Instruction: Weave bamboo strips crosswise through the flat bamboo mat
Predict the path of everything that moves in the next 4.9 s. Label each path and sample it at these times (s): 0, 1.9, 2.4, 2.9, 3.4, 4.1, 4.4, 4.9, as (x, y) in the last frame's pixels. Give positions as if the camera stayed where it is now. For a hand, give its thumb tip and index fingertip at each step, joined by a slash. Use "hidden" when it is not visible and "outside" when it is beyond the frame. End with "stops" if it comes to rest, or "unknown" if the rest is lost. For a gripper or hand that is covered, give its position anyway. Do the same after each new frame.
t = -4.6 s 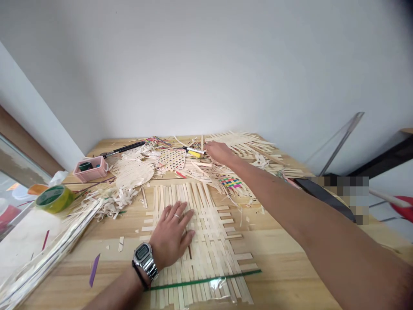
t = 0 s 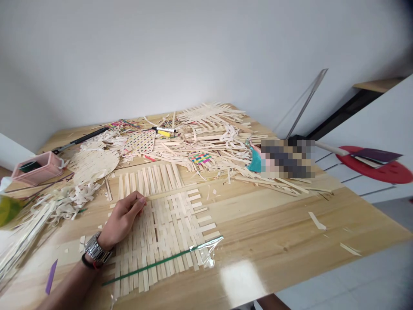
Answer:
long flat bamboo strip: (177, 191) (177, 189) (215, 189) (231, 170) (235, 170) (230, 175) stops
left hand: (146, 196)/(141, 211) (143, 195)/(140, 208) (175, 192)/(169, 205) (185, 171)/(180, 180) (175, 175)/(181, 169) (176, 174)/(179, 164) stops

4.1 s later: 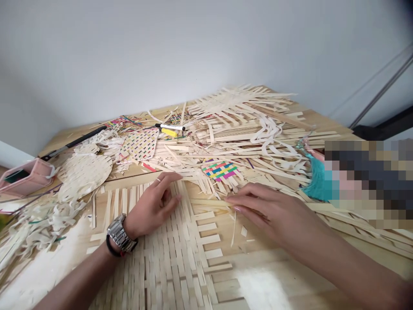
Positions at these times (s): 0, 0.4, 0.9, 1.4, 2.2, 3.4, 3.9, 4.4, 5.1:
long flat bamboo strip: (271, 208) (272, 210) (274, 212) (279, 212) (278, 209) (272, 221) (269, 221) stops
left hand: (179, 195)/(184, 180) (176, 193)/(180, 179) (175, 193)/(180, 177) (177, 190)/(178, 174) (173, 189)/(177, 174) (176, 188)/(182, 181) (177, 194)/(186, 181) stops
right hand: (238, 203)/(224, 205) (234, 199)/(222, 196) (234, 195)/(222, 192) (231, 199)/(221, 200) (229, 199)/(220, 199) stops

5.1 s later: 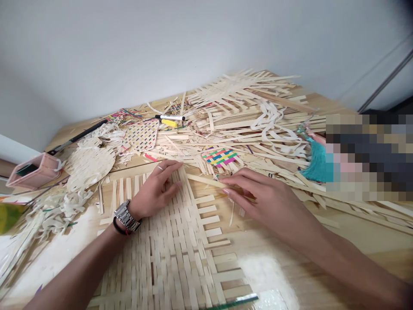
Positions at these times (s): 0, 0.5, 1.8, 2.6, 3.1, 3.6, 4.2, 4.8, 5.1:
long flat bamboo strip: (265, 201) (265, 202) (269, 192) (268, 193) (268, 195) (267, 192) (267, 196) (259, 197) (254, 201)
left hand: (180, 183)/(186, 167) (180, 184)/(185, 167) (178, 183)/(180, 163) (178, 178)/(177, 166) (176, 174)/(170, 171) (179, 172)/(175, 164) (182, 177)/(177, 162) (189, 189)/(190, 177) (188, 189)/(192, 190)
right hand: (228, 187)/(220, 185) (230, 186)/(220, 184) (231, 184)/(223, 180) (228, 186)/(220, 184) (227, 188)/(217, 186) (228, 187)/(219, 185) (231, 182)/(225, 179) (225, 189)/(219, 187) (225, 191)/(217, 195)

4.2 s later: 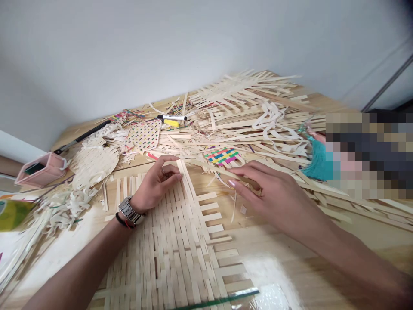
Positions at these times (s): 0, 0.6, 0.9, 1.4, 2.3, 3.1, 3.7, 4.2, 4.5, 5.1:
long flat bamboo strip: (268, 192) (260, 193) (255, 197) (246, 203) (240, 218) (245, 216) (240, 210) (241, 214) stops
left hand: (184, 174)/(179, 160) (191, 185)/(192, 174) (190, 186)/(194, 187) (192, 187)/(193, 182) (189, 186)/(191, 177) (187, 183)/(191, 178) (186, 183)/(190, 172) (187, 184)/(193, 170) (187, 184)/(193, 170) (186, 183)/(194, 174)
right hand: (232, 179)/(227, 176) (227, 185)/(221, 184) (227, 188)/(219, 191) (228, 198)/(211, 195) (225, 219)/(200, 215) (221, 218)/(201, 215) (219, 210)/(207, 209) (220, 214)/(206, 216) stops

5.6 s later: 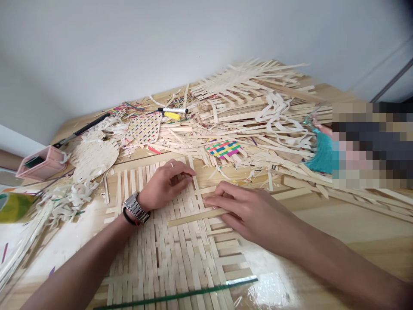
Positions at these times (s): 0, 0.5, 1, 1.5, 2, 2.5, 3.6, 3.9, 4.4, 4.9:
long flat bamboo strip: (241, 207) (241, 207) (241, 207) (241, 207) (244, 207) (246, 209) (243, 210) (243, 209) (251, 207) (250, 207)
right hand: (221, 206)/(204, 204) (221, 207)/(204, 205) (222, 206)/(204, 205) (222, 206)/(205, 206) (223, 207)/(204, 208) (224, 210)/(204, 209) (223, 210)/(202, 209) (219, 212)/(199, 210) (220, 211)/(200, 210) (215, 215)/(202, 206)

